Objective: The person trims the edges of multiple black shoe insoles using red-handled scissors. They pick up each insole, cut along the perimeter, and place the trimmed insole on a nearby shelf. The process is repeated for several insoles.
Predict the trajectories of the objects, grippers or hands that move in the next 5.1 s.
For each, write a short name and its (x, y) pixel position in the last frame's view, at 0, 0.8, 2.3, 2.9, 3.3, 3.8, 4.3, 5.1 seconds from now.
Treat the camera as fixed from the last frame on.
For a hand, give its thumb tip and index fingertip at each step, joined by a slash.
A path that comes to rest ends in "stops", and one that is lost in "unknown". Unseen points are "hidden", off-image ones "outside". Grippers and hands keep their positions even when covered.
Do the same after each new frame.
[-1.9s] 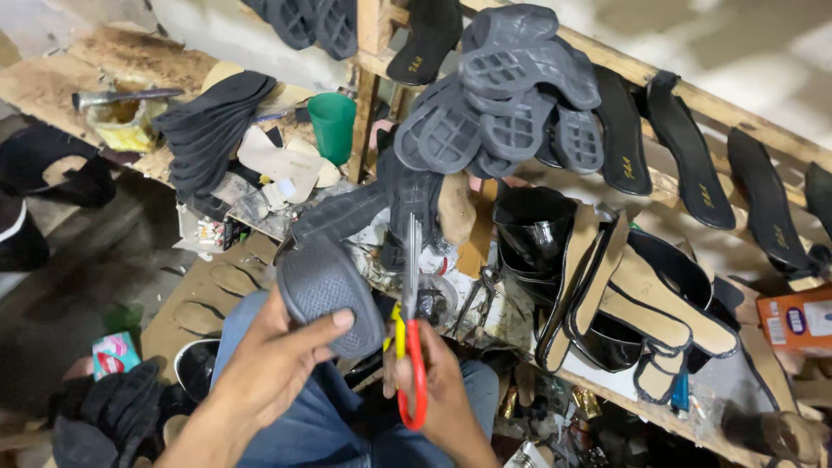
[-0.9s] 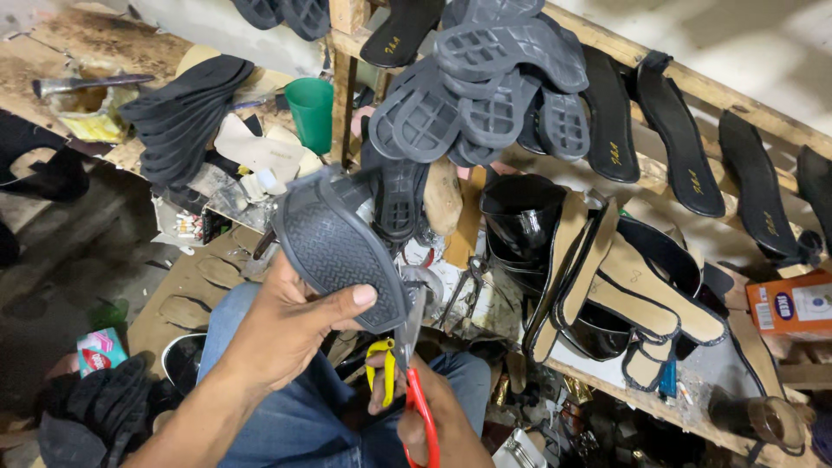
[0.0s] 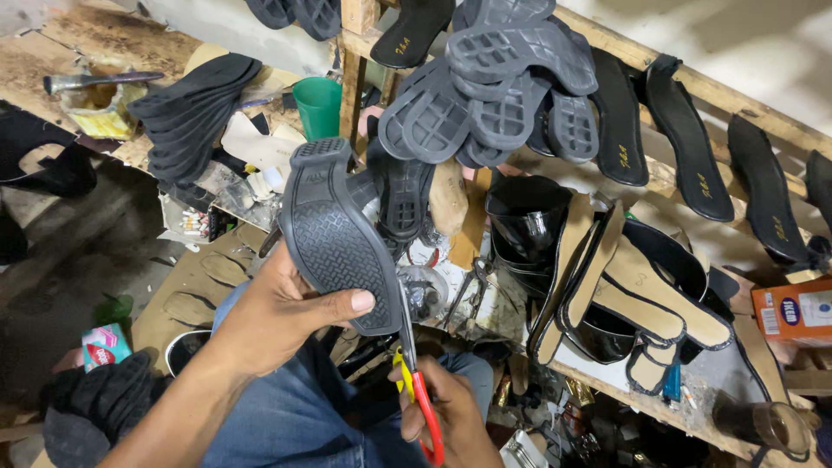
black rubber shoe sole: (333, 237) (340, 245) (376, 316) (379, 345) (372, 347) (364, 331) (374, 314) (346, 293)
left hand: (362, 300)/(354, 235) (363, 305)/(359, 238) (379, 312)/(386, 278) (382, 324)/(394, 295) (380, 325)/(395, 293) (371, 319)/(387, 276) (370, 317)/(399, 276) (330, 299)/(383, 273)
right hand: (393, 402)/(394, 373) (414, 366)/(388, 367) (402, 391)/(391, 356) (436, 359)/(406, 371) (410, 422)/(401, 329) (412, 424)/(392, 350) (415, 427)/(387, 347) (407, 398)/(400, 375)

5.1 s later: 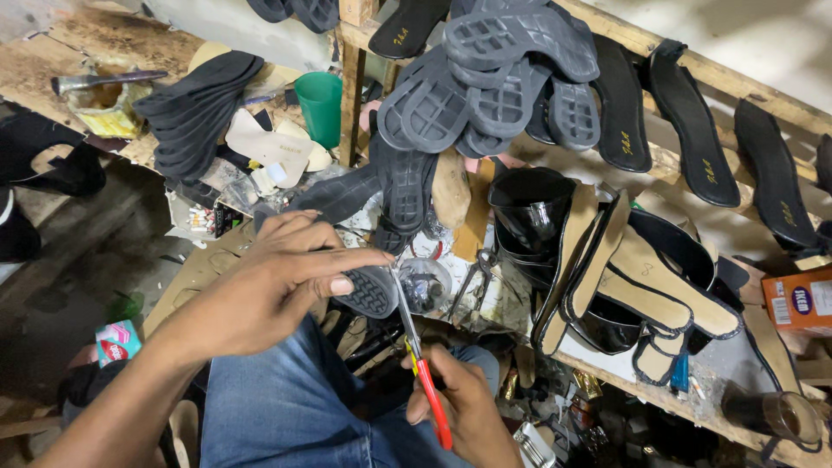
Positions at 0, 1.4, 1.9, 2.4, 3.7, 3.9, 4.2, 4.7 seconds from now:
red and yellow handled scissors: (415, 348) (411, 338) (408, 349) (401, 351) (398, 349) (402, 355) (405, 355) (415, 357)
black rubber shoe sole: (348, 283) (318, 241) (314, 213) (322, 221) (337, 249) (334, 246) (334, 255) (358, 279)
left hand: (333, 290)/(385, 263) (363, 284)/(348, 233) (362, 285)/(351, 208) (352, 293)/(361, 232) (354, 283)/(358, 237) (360, 291)/(354, 228) (357, 294)/(349, 235) (382, 315)/(377, 258)
right hand: (412, 389)/(405, 366) (408, 385)/(384, 333) (393, 402)/(387, 360) (393, 404)/(387, 365) (400, 376)/(390, 367) (403, 374)/(388, 360) (389, 391)/(387, 377) (388, 388)/(387, 352)

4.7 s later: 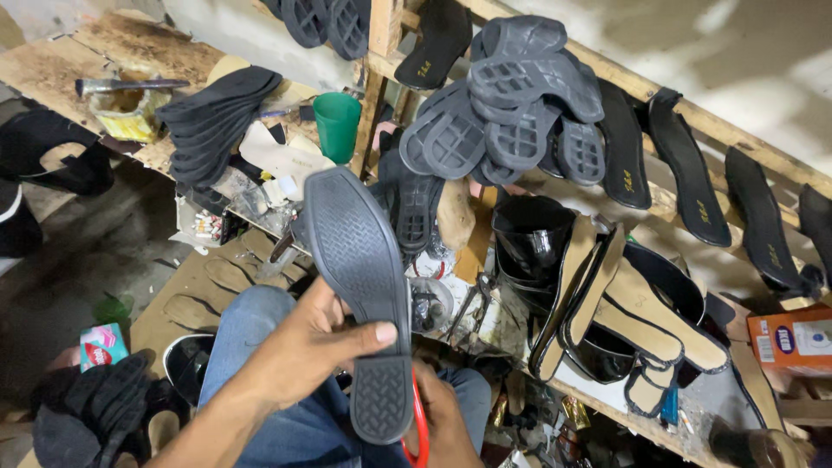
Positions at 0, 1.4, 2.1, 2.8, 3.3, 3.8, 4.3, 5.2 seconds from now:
red and yellow handled scissors: (415, 377) (421, 360) (420, 348) (427, 317) (419, 380) (413, 389) (415, 382) (407, 372)
black rubber shoe sole: (367, 296) (555, 50) (529, 71) stops
black rubber shoe sole: hidden hidden (355, 200) (380, 244) (338, 240) (343, 214) (353, 226) (369, 266)
left hand: (389, 333)/(386, 276) (579, 83)/(566, 27) (342, 229)/(337, 202) (368, 263)/(372, 227) (363, 291)/(347, 226) (372, 298)/(359, 224) (369, 308)/(364, 239) (368, 304)/(379, 253)
right hand: (386, 406)/(387, 370) (414, 395)/(401, 386) (420, 378)/(392, 362) (400, 336)/(394, 315) (425, 435)/(393, 371) (432, 458)/(384, 384) (401, 426)/(390, 389) (395, 409)/(395, 392)

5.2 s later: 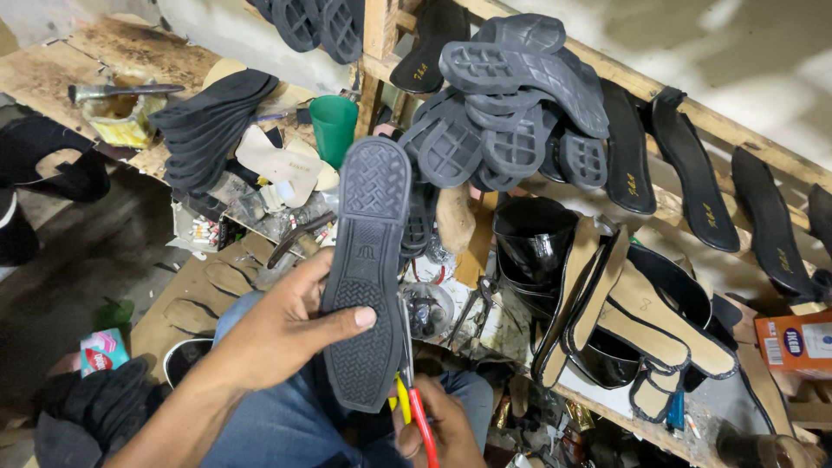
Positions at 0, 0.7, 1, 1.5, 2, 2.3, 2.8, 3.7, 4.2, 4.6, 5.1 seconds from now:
red and yellow handled scissors: (408, 380) (418, 394) (421, 426) (422, 367) (411, 360) (405, 366) (421, 365) (415, 373) (409, 381) (407, 387) (410, 379)
black rubber shoe sole: (367, 276) (378, 329) (378, 334) (385, 361) (376, 361) (367, 343) (375, 344) (363, 303) (360, 313) (361, 316) (348, 302)
left hand: (367, 313)/(378, 260) (384, 321)/(390, 282) (377, 309)/(389, 282) (388, 334)/(402, 302) (381, 342)/(396, 315) (367, 313)/(382, 286) (378, 328)/(397, 296) (360, 309)/(383, 267) (358, 324)/(393, 286) (354, 328)/(390, 298) (352, 319)/(387, 290)
right hand: (396, 418)/(396, 400) (420, 397)/(405, 383) (384, 418)/(393, 379) (385, 406)/(391, 367) (399, 404)/(403, 355) (398, 412)/(391, 363) (407, 431)/(397, 359) (413, 407)/(413, 380) (399, 432)/(391, 385) (401, 419)/(390, 403) (404, 421)/(399, 394)

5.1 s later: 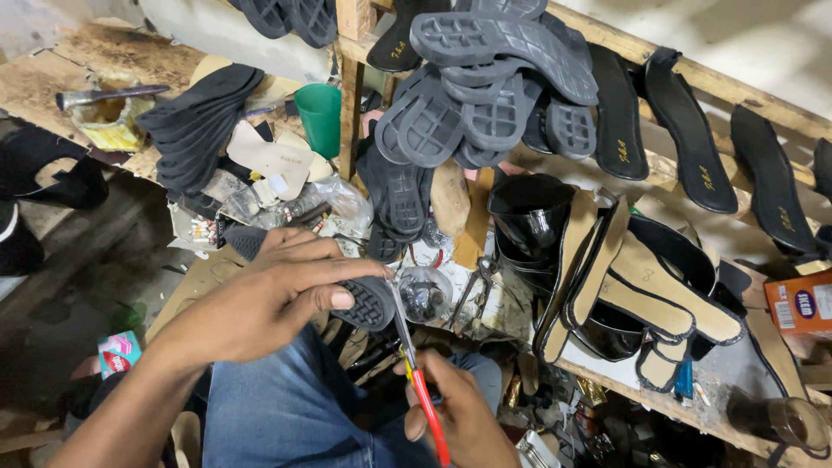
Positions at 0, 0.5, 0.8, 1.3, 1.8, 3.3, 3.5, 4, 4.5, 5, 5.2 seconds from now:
red and yellow handled scissors: (412, 361) (429, 342) (406, 333) (410, 335) (406, 342) (401, 367) (403, 366) (401, 358) (413, 366) (414, 357) (414, 354)
black rubber shoe sole: (341, 289) (327, 245) (396, 239) (318, 255) (318, 242) (325, 210) (328, 209) (338, 236) (344, 260) (366, 293) (364, 296)
left hand: (346, 305)/(380, 274) (287, 221)/(261, 199) (347, 342)/(365, 287) (352, 290)/(348, 241) (371, 292)/(341, 217) (363, 325)/(374, 243) (365, 326)/(376, 243) (355, 290)/(352, 217) (366, 307)/(348, 234) (369, 308)/(366, 260) (373, 311)/(371, 263)
right hand: (408, 402)/(402, 377) (416, 386)/(416, 376) (407, 372)/(383, 361) (408, 384)/(384, 346) (406, 406)/(376, 342) (397, 418)/(387, 376) (390, 412)/(387, 376) (393, 409)/(386, 377) (399, 405)/(393, 365) (386, 410)/(391, 347) (390, 392)/(387, 363)

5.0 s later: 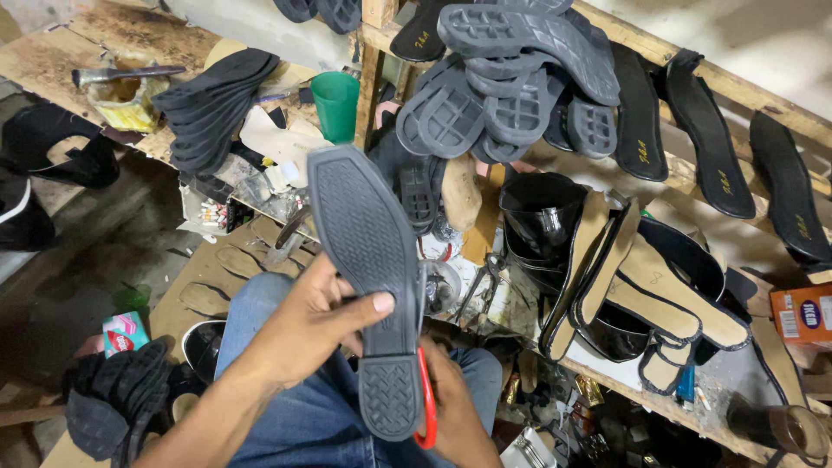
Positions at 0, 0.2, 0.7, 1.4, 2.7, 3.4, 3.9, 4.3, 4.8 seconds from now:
red and yellow handled scissors: (421, 348) (421, 346) (416, 346) (416, 345) (421, 352) (416, 369) (418, 346) (399, 333) (506, 336)
black rubber shoe sole: (377, 283) (376, 286) (373, 284) (374, 305) (350, 298) (332, 310) (334, 304) (341, 297) (424, 238)
left hand: (380, 298)/(379, 251) (384, 301)/(383, 254) (376, 287)/(378, 234) (379, 282)/(376, 221) (370, 297)/(389, 248) (355, 317)/(385, 277) (351, 300)/(376, 255) (308, 205)/(341, 173) (441, 321)/(475, 282)
right hand: (392, 399)/(399, 339) (396, 383)/(394, 353) (401, 387)/(401, 360) (405, 389)/(400, 351) (415, 406)/(399, 368) (414, 413)/(397, 391) (412, 400)/(408, 390) (382, 387)/(376, 350) (446, 354)/(473, 311)

